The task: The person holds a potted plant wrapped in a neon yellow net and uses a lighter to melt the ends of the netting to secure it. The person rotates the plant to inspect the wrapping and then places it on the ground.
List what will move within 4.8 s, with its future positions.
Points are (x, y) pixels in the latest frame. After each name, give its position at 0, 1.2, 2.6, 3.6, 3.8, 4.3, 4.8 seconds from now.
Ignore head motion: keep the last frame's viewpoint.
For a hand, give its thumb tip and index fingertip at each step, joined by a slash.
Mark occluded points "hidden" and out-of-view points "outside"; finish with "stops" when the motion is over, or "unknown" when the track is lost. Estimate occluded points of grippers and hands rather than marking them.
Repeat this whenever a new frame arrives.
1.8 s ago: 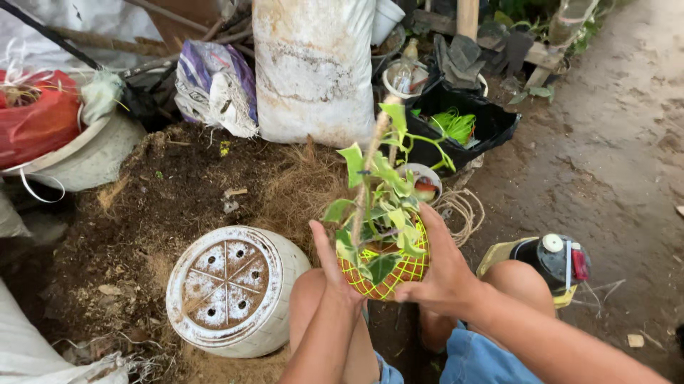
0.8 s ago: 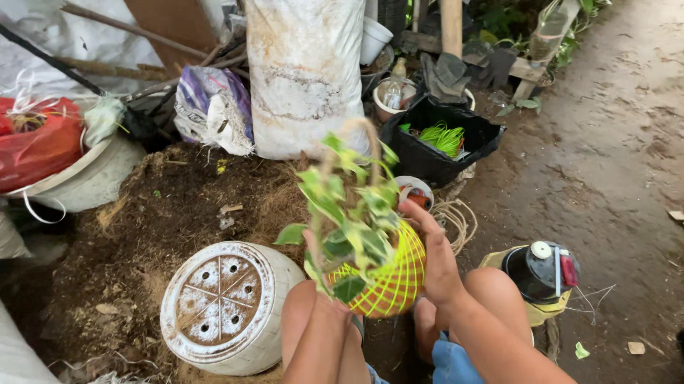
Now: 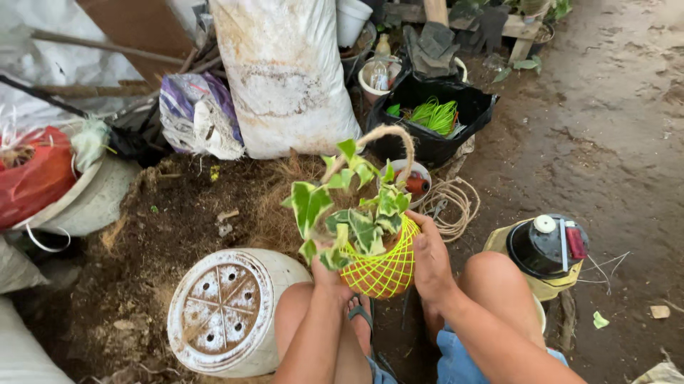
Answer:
ivy plant in neon yellow netted ball pot: (374, 252) (372, 255) (382, 228) (358, 224) (356, 225) (376, 240) (385, 247)
left hand: (304, 221)/(348, 206) (310, 241)/(341, 219) (398, 257)/(344, 231) (342, 245)/(336, 217) (333, 247)/(336, 212) (357, 266)/(341, 214) (384, 275)/(355, 219)
right hand: (423, 238)/(404, 213) (405, 266)/(394, 217) (456, 225)/(419, 202) (373, 279)/(407, 199) (374, 287)/(408, 205) (441, 225)/(398, 200) (441, 219)/(406, 205)

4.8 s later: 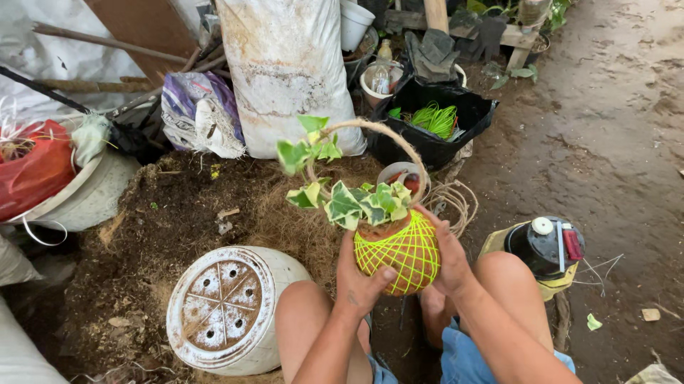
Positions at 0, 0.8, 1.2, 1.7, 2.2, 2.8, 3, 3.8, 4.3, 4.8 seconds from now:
ivy plant in neon yellow netted ball pot: (393, 245) (410, 227) (416, 225) (398, 230) (383, 252) (376, 247) (336, 246) (321, 245) (219, 300) (273, 297)
left hand: (394, 268)/(365, 218) (409, 283)/(356, 220) (408, 274)/(364, 221) (327, 252)/(349, 222) (332, 240)/(366, 227) (326, 245)/(356, 234) (319, 250)/(348, 236) (287, 253)/(312, 226) (158, 352)/(183, 300) (236, 367)/(243, 325)
right hand: (447, 221)/(413, 208) (459, 215)/(409, 207) (440, 221)/(409, 212) (453, 224)/(411, 206) (438, 230)/(409, 210) (439, 232)/(409, 210) (420, 239)/(413, 209) (677, 261)/(599, 237) (456, 348)/(464, 306) (382, 244)/(384, 220)

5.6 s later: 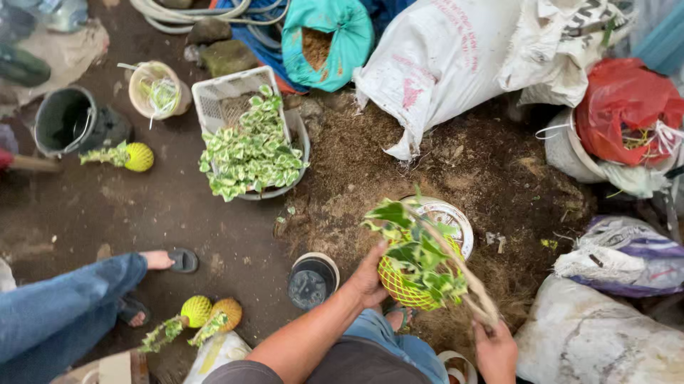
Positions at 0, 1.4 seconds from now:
ivy plant in neon yellow netted ball pot: (419, 269) (5, 123)
left hand: (384, 242)/(410, 246) outside
right hand: (475, 322)/(479, 315) (412, 273)/(412, 275)

